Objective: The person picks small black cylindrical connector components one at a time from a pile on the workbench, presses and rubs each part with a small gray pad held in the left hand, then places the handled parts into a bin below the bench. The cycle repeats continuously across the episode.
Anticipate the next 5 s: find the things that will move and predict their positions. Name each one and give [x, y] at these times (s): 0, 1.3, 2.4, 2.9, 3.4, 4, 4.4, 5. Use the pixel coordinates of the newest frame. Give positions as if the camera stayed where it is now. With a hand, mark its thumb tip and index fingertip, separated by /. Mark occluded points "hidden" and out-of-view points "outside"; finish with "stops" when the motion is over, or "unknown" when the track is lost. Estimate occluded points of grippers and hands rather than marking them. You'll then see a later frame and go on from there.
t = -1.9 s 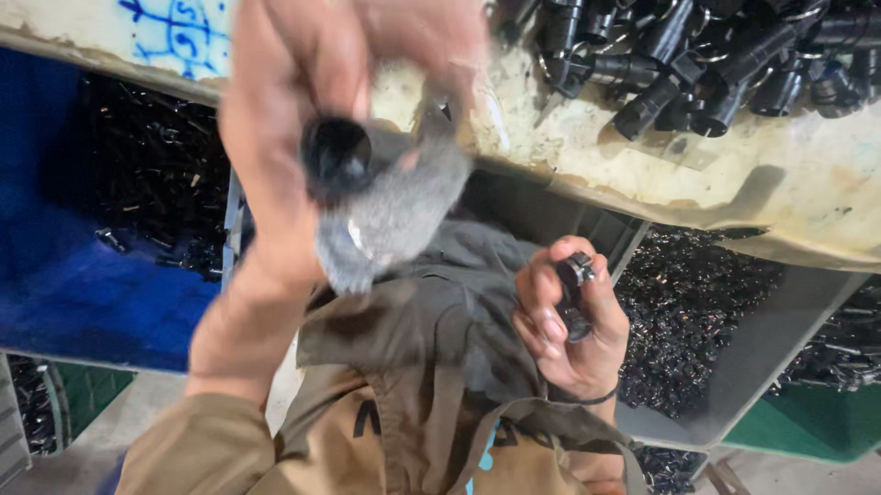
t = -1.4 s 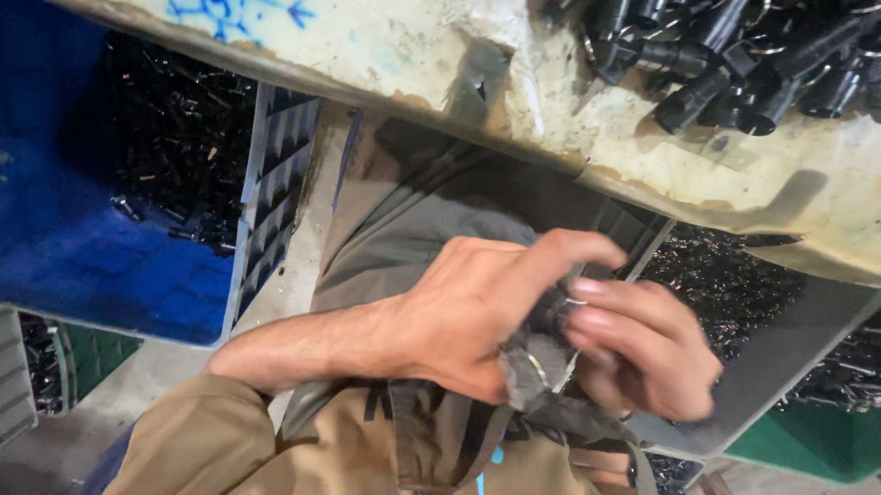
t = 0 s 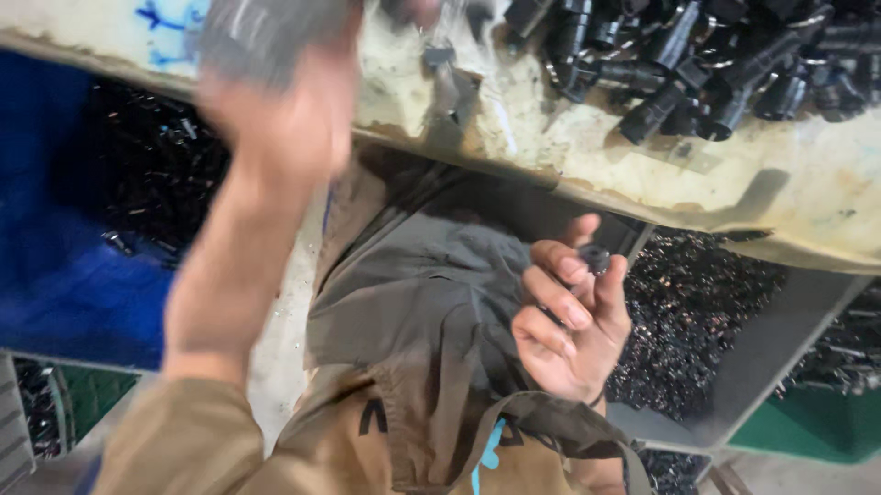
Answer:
black cylindrical lock housing: hidden hidden hidden hidden [497, 298] [467, 315] [449, 325] hidden
small black connector insert: hidden [570, 258] [565, 307] hidden hidden hidden hidden hidden
small black connector insert: hidden hidden hidden [542, 282] [599, 310] [518, 315] [466, 318] hidden
right hand: [618, 266]/[601, 240] [604, 271]/[575, 231] [573, 310]/[578, 274] [566, 253]/[526, 253] [610, 339]/[636, 312] [507, 348]/[511, 313] [475, 309]/[476, 315] [598, 252]/[599, 217]

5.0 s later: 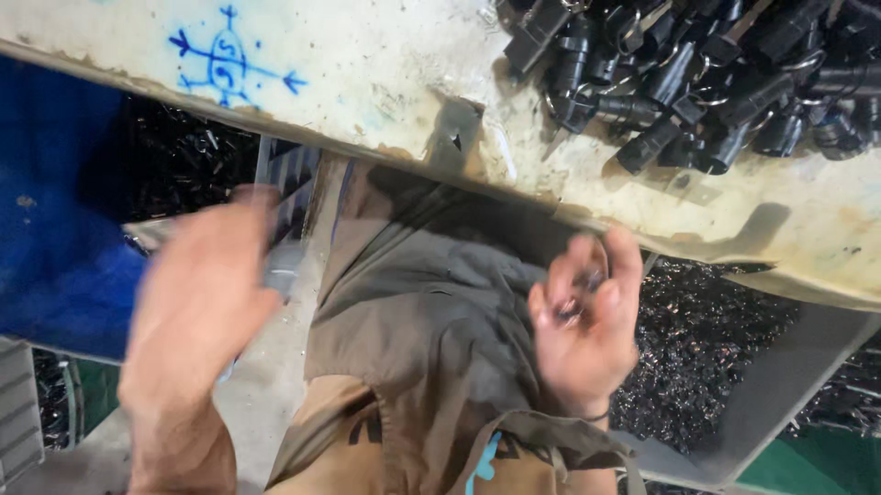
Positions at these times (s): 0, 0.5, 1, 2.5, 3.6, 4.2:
black cylindrical lock housing: [534, 37] outside [490, 285] hidden hidden hidden
small black connector insert: [589, 281] [647, 329] [609, 327] hidden hidden hidden
left hand: [314, 289]/[316, 210] [508, 32]/outside [522, 314]/[519, 268] [397, 39]/outside [467, 349]/[569, 250] [648, 205]/[764, 174]
right hand: [592, 280]/[594, 246] [685, 337]/[659, 318] [664, 338]/[681, 295] [642, 330]/[620, 313] [509, 338]/[503, 315] [626, 273]/[649, 252]

